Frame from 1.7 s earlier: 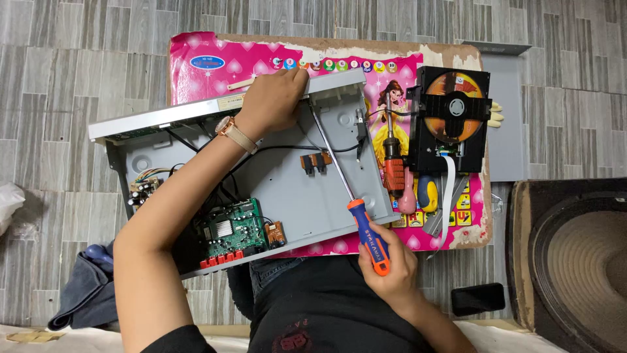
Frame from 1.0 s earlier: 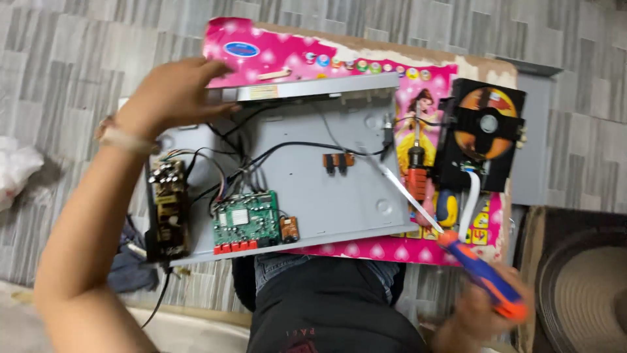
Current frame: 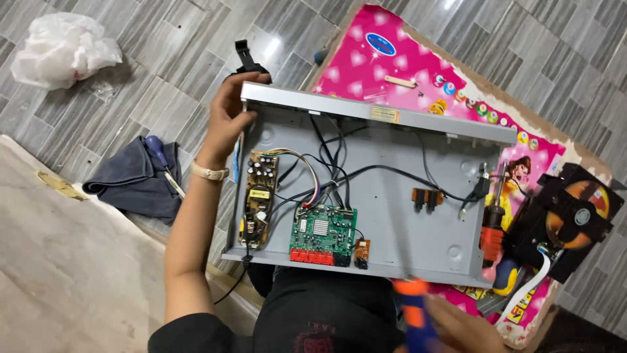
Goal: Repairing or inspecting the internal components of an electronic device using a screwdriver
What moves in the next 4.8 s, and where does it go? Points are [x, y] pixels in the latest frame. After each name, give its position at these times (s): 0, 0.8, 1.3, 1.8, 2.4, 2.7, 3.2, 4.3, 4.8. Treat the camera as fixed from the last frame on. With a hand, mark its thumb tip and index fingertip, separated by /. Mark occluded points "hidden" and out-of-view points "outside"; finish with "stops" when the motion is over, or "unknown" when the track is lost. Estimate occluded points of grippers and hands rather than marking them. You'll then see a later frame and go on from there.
open grey metal DVD player chassis: [364, 191] [292, 206] [305, 214] [316, 210] [332, 173] [325, 166] [319, 151] [343, 203] [356, 191]
long screwdriver with blue and orange handle: [409, 282] [487, 280] [531, 279] [445, 225] [485, 208] [465, 224] [461, 211] [548, 268] [436, 248]
left hand: [251, 120]/[256, 77] [330, 135]/[320, 119] [316, 139]/[313, 135] [328, 144]/[327, 141] [300, 118]/[279, 94] [292, 122]/[271, 91] [300, 90]/[283, 60] [351, 142]/[352, 125] [362, 126]/[378, 111]

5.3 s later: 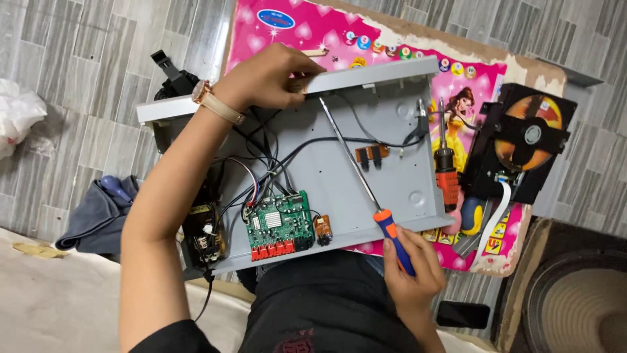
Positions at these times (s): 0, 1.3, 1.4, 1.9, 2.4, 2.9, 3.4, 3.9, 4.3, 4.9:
long screwdriver with blue and orange handle: [375, 203] [357, 204] [355, 207] [358, 209] [357, 206] [351, 204] [360, 205] [364, 202] [358, 207] [364, 203]
left hand: [298, 95]/[315, 77] [299, 98]/[318, 72] [300, 98]/[318, 72] [325, 127]/[342, 118] [330, 125]/[333, 122] [325, 77]/[334, 66] [300, 106]/[334, 73] [306, 103]/[331, 73] stops
right hand: [388, 242]/[399, 229] [365, 255]/[374, 229] [363, 253]/[370, 230] [362, 258]/[361, 230] [390, 275]/[379, 255] [378, 274]/[367, 253] [370, 276]/[390, 251] [380, 261]/[393, 243] [369, 274]/[395, 229] [374, 259]/[391, 235]

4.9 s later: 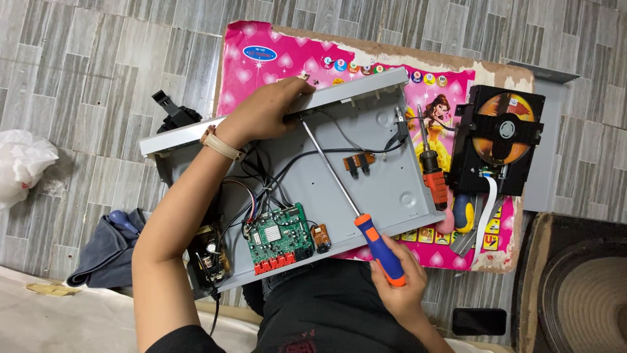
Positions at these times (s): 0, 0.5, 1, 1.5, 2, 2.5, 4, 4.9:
right hand: [372, 263]/[385, 237] [389, 257]/[387, 231] [385, 261]/[392, 227] [375, 259]/[390, 228] [387, 261]/[397, 227] [381, 261]/[394, 231] [373, 250]/[385, 230] [390, 263]/[410, 233]

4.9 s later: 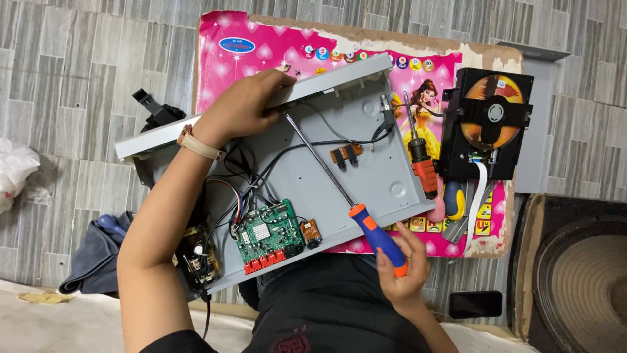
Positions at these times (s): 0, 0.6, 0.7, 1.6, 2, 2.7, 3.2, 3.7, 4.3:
left hand: [272, 115]/[289, 81] [273, 114]/[289, 81] [273, 114]/[289, 82] [271, 116]/[288, 82] [272, 118]/[291, 82] [272, 107]/[269, 108] [275, 109]/[273, 108] [271, 106]/[280, 104] [267, 117]/[279, 86]
right hand: [383, 254]/[402, 224] [370, 252]/[395, 220] [370, 247]/[389, 221] [366, 248]/[379, 224] [373, 244]/[385, 223] [391, 264]/[399, 227] [378, 256]/[386, 233] [366, 251]/[381, 227] [370, 244]/[385, 227]

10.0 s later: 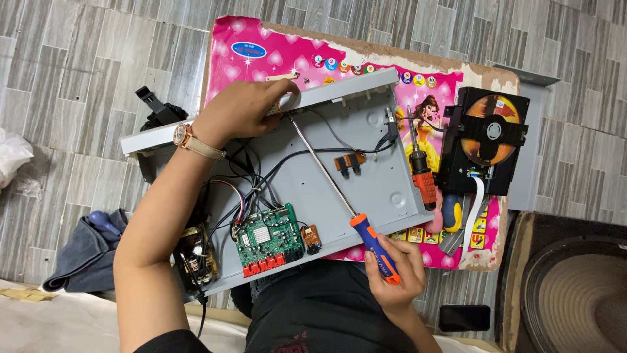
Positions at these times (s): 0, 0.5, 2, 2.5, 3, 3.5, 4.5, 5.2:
left hand: [275, 117]/[289, 92] [275, 118]/[289, 93] [280, 111]/[283, 107] [285, 110]/[290, 102] [289, 113]/[286, 108] [289, 113]/[287, 110] [279, 115]/[287, 107] [284, 111]/[289, 103]
right hand: [369, 252]/[383, 236] [369, 253]/[383, 236] [385, 290]/[386, 246] [369, 274]/[373, 247] [362, 270]/[378, 234] [369, 261]/[379, 233] [371, 256]/[382, 228] [365, 255]/[384, 233]

